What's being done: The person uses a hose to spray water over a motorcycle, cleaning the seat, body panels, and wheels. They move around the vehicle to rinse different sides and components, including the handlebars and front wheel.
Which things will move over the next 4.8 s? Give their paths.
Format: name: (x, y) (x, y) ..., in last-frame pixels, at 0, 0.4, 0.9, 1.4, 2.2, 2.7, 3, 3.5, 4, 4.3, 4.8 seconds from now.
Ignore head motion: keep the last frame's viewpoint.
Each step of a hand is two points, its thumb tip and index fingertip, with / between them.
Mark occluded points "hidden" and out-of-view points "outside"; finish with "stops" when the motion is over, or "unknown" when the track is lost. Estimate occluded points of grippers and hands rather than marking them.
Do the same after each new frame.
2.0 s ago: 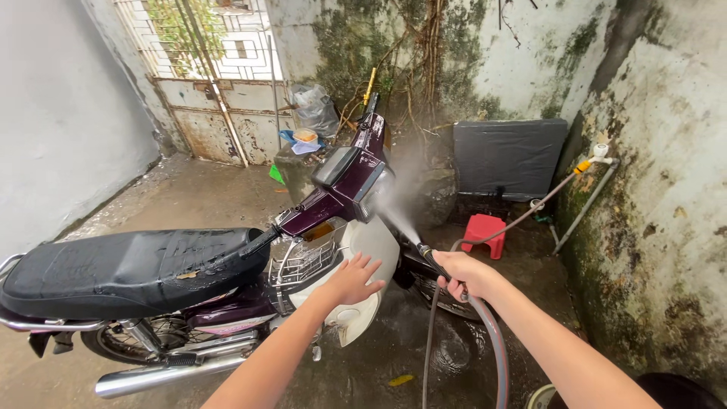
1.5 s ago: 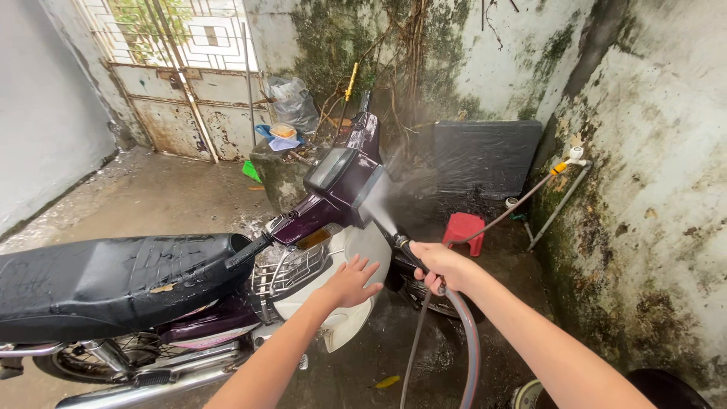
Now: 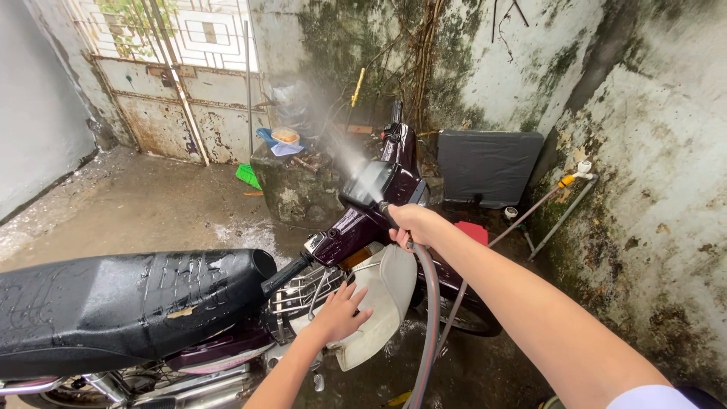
garden hose with black spray nozzle: (390, 215) (436, 206) (486, 328) (550, 379) (574, 408) (554, 305) (538, 252) (493, 205) (478, 221) (481, 231) (475, 204)
left hand: (371, 309)/(366, 289) (383, 297)/(379, 276) (453, 342)/(447, 318) (528, 360)/(512, 340) (544, 355)/(529, 334) (505, 311)/(489, 291) (478, 265)/(463, 252) (447, 248)/(431, 241) (467, 242)/(445, 241) (471, 237)/(449, 236) (464, 230)/(443, 228)
right hand: (392, 205)/(392, 226) (438, 196)/(437, 212) (492, 320)/(486, 326) (554, 376)/(549, 384) (573, 405)/outside (560, 307)/(555, 317) (540, 248)/(537, 253) (496, 200)/(490, 207) (480, 218)/(477, 223) (484, 226)/(484, 232) (481, 200)/(475, 207)

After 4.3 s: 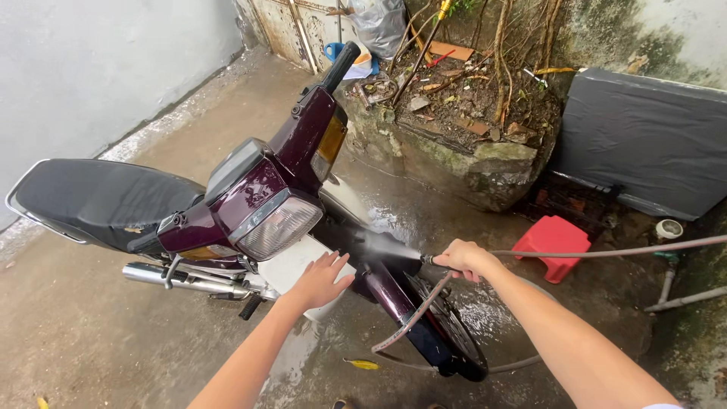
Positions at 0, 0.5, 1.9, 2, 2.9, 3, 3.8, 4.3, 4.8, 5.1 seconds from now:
garden hose with black spray nozzle: (433, 261) (399, 228) (400, 251) (396, 249) (406, 267) (397, 264) (387, 237) (405, 249) (394, 259) (379, 249)
left hand: (353, 274)/(347, 257) (351, 261)/(345, 243) (343, 266)/(339, 246) (343, 264)/(340, 242) (332, 270)/(329, 252) (332, 270)/(328, 252) (332, 276)/(328, 258) (338, 299)/(332, 282) (338, 287)/(333, 271) (334, 283)/(329, 266)
right hand: (439, 258)/(440, 264) (405, 227)/(404, 231) (400, 249)/(406, 252) (399, 247)/(403, 248) (410, 265)/(413, 270) (401, 263)/(404, 268) (391, 235)/(395, 238) (410, 246)/(411, 250) (398, 257)/(402, 263) (384, 245)/(388, 251)

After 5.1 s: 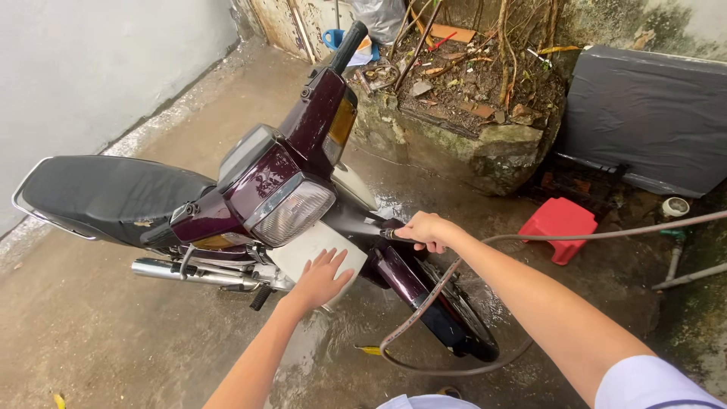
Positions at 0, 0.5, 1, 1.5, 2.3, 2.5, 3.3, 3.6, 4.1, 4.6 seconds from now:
garden hose with black spray nozzle: (395, 234) (380, 227) (415, 255) (422, 239) (428, 226) (458, 260) (416, 284) (388, 312) (330, 377) (255, 354)
left hand: (353, 269)/(346, 253) (348, 267)/(340, 247) (357, 274)/(349, 251) (360, 268)/(351, 247) (362, 267)/(354, 247) (363, 274)/(355, 255) (358, 292)/(352, 273) (325, 307)/(326, 286) (243, 362)/(258, 340) (148, 382)/(167, 356)
right hand: (400, 230)/(403, 236) (383, 224)/(387, 230) (419, 254)/(426, 259) (425, 240)/(430, 244) (434, 226)/(440, 232) (461, 257)/(473, 268) (419, 285)/(427, 296) (389, 313)/(395, 331) (328, 380)/(327, 401) (257, 353)/(249, 375)

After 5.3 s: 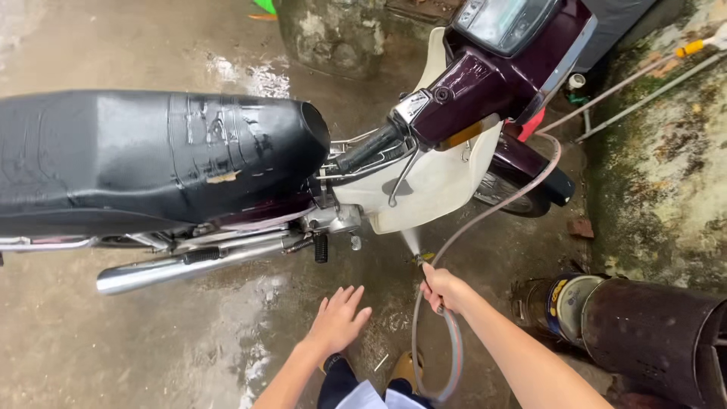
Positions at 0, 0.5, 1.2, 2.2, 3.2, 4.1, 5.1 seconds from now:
garden hose with black spray nozzle: (424, 265) (433, 257) (429, 254) (379, 243) (429, 224) (307, 232) (30, 156)
left hand: (369, 309)/(361, 288) (391, 252)/(383, 233) (401, 254)/(388, 234) (325, 275)/(317, 257) (332, 278)/(327, 259) (155, 303)/(146, 273) outside
right hand: (426, 263)/(425, 288) (438, 255)/(431, 279) (435, 252)/(431, 276) (381, 239)/(384, 264) (434, 222)/(428, 243) (308, 234)/(315, 253) (9, 147)/(48, 159)

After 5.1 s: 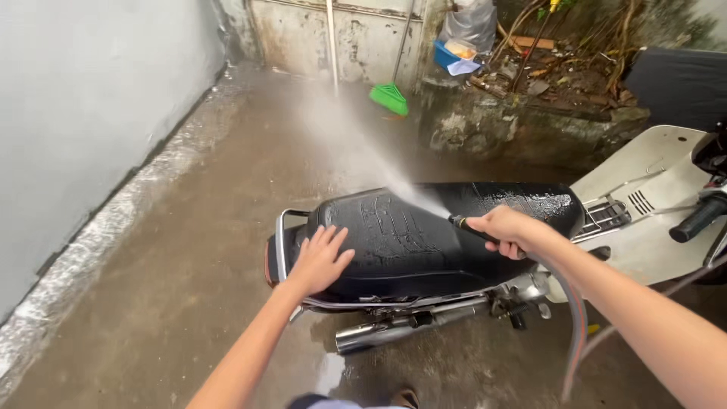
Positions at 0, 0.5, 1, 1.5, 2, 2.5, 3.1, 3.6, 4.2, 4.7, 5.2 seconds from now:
garden hose with black spray nozzle: (470, 226) (403, 274) (236, 337) (154, 252) (240, 184) (281, 173) (307, 139) (306, 127) (284, 175) (271, 195) (282, 178)
left hand: (354, 251)/(347, 232) (317, 201)/(335, 185) (231, 252)/(269, 245) (158, 195)/(195, 191) (182, 96)/(214, 101) (250, 90)/(276, 98) (325, 75)/(344, 88) (331, 68)/(350, 84) (325, 72)/(344, 87) (322, 71)/(340, 87) (329, 71)/(348, 86)
right hand: (468, 220)/(473, 229) (399, 277)/(408, 282) (220, 340)/(238, 350) (137, 249)/(158, 267) (227, 181)/(234, 200) (276, 167)/(269, 186) (303, 129)/(297, 151) (306, 117)/(301, 138) (279, 168)/(274, 183) (267, 191)/(257, 199) (278, 175)/(267, 182)

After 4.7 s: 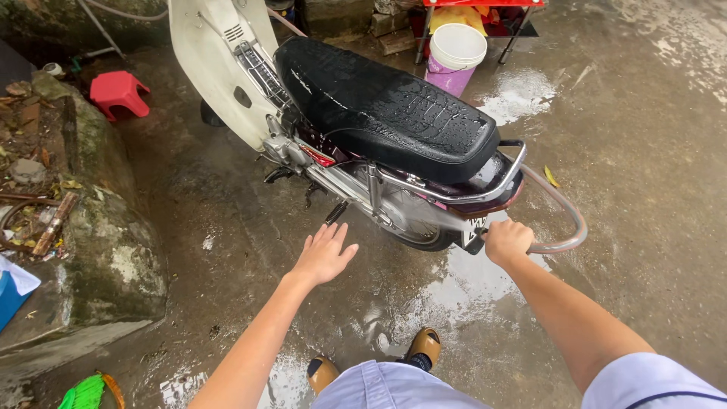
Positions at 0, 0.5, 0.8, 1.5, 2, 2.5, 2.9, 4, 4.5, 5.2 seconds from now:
garden hose with black spray nozzle: (484, 234) (470, 230) (456, 211) (428, 170) (510, 165) (579, 128) (610, 78) outside outside outside
left hand: (357, 246)/(345, 227) (344, 244)/(332, 226) (340, 239)/(330, 220) (348, 232)/(336, 212) (411, 207)/(398, 185) (510, 153)/(486, 135) (524, 97)/(499, 89) outside outside outside
right hand: (488, 237)/(499, 240) (473, 232)/(486, 236) (460, 213)/(475, 218) (433, 169)/(436, 169) (520, 166)/(519, 179) (592, 123)/(590, 137) (624, 71)/(619, 86) outside outside outside

